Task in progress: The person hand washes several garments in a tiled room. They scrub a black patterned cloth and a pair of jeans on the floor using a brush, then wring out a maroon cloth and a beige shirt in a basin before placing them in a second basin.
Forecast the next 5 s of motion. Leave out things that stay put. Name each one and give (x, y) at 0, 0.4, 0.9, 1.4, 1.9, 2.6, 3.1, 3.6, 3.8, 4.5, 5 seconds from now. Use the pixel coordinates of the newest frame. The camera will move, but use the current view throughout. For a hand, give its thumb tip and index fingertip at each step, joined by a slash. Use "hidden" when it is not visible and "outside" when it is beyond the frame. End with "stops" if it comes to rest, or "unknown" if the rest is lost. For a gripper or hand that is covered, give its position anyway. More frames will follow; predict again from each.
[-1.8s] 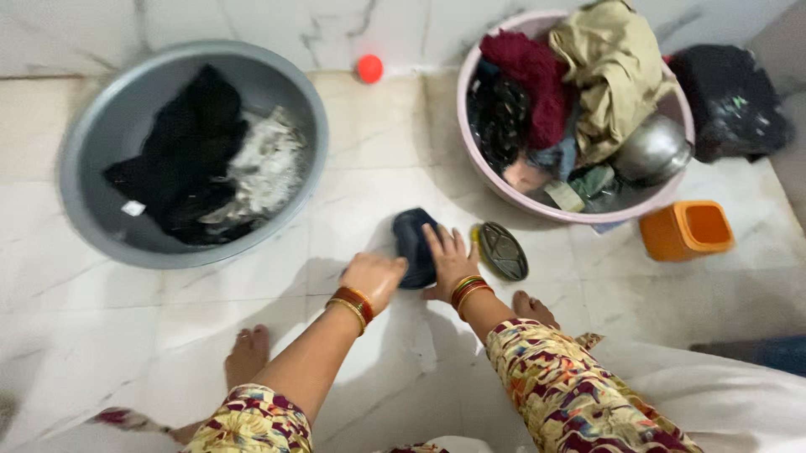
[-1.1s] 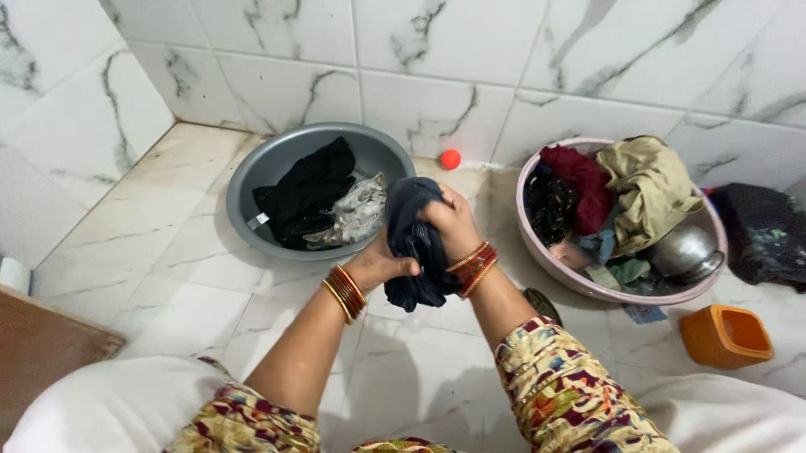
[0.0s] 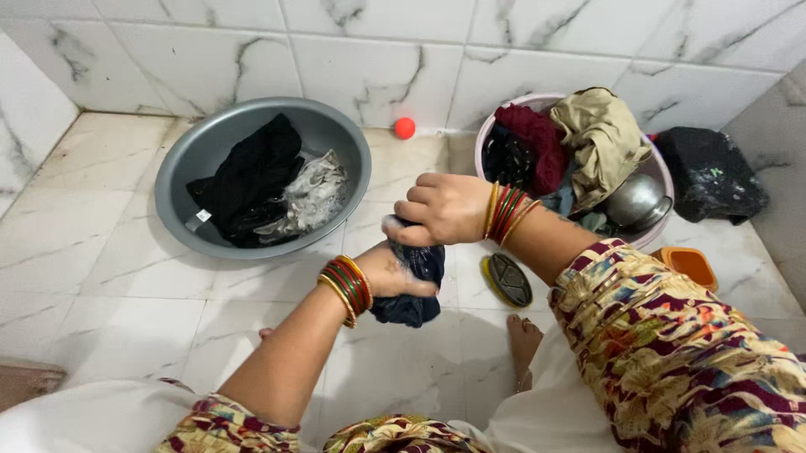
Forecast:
dark blue denim garment: (413, 271) (394, 248) (385, 221) (365, 170) (369, 162) (363, 164) (353, 184) (455, 223) (522, 187) (550, 214) (550, 214)
left hand: (430, 294)/(424, 270) (411, 254)/(393, 233) (398, 217)/(380, 208) (393, 191)/(378, 176) (396, 197)/(388, 179) (387, 199)/(381, 175) (373, 185)/(375, 187) (470, 202)/(483, 220) (435, 156)/(424, 131) (311, 264)/(298, 236) (309, 269)/(306, 265)
right hand: (416, 231)/(389, 225) (400, 212)/(398, 205) (397, 190)/(396, 180) (365, 250)/(360, 198) (372, 245)/(368, 232) (367, 246)/(369, 239) (361, 250)/(387, 211) (475, 229)/(489, 220) (556, 201)/(581, 217) (412, 240)/(412, 243) (383, 241)/(378, 243)

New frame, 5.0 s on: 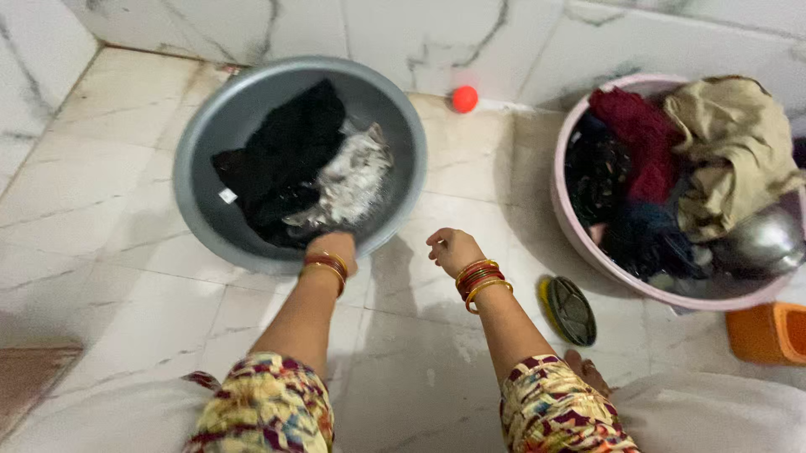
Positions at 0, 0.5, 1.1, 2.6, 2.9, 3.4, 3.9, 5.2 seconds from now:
gray plastic basin: (301, 165) (315, 202) (308, 246) stops
wet off-white shirt: (351, 180) (382, 225) (388, 222) (341, 254) (350, 227) (350, 175) (371, 195) (414, 264)
left hand: (347, 260)/(345, 253) (381, 314)/(378, 304) (406, 263)/(379, 254) (331, 216)/(311, 132) (339, 162)/(348, 154) (270, 62)/(301, 66) (241, 49)/(268, 73) (434, 182)/(443, 158)
right hand: (437, 244)/(430, 243) (381, 271)/(368, 241) (396, 201)/(412, 192) (379, 131)/(391, 134) (357, 115)/(361, 99) (363, 192)/(372, 154) (431, 92)/(446, 77) (445, 181)/(438, 125)

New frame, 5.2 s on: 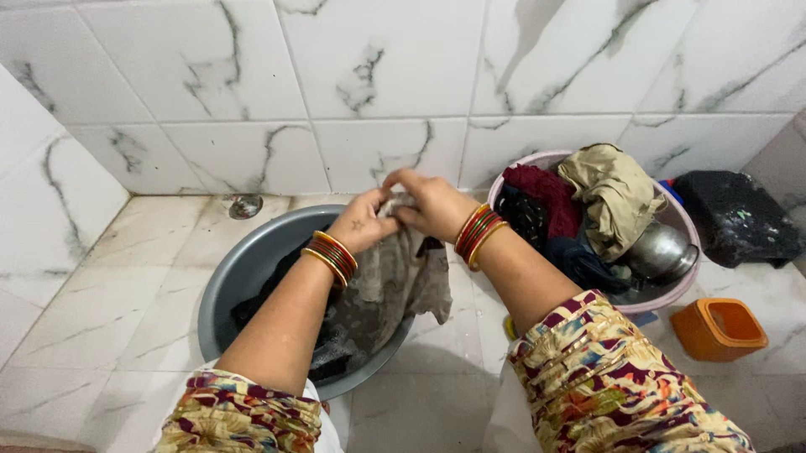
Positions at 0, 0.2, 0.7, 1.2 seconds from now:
wet off-white shirt: (392, 274) (394, 268) (362, 244) (385, 235)
left hand: (396, 224)/(399, 210) (384, 205)/(374, 203) (317, 173)/(307, 184) (353, 195)/(340, 189)
right hand: (398, 213)/(388, 184) (400, 215)/(393, 191) (410, 193)/(406, 195) (431, 168)/(435, 169)

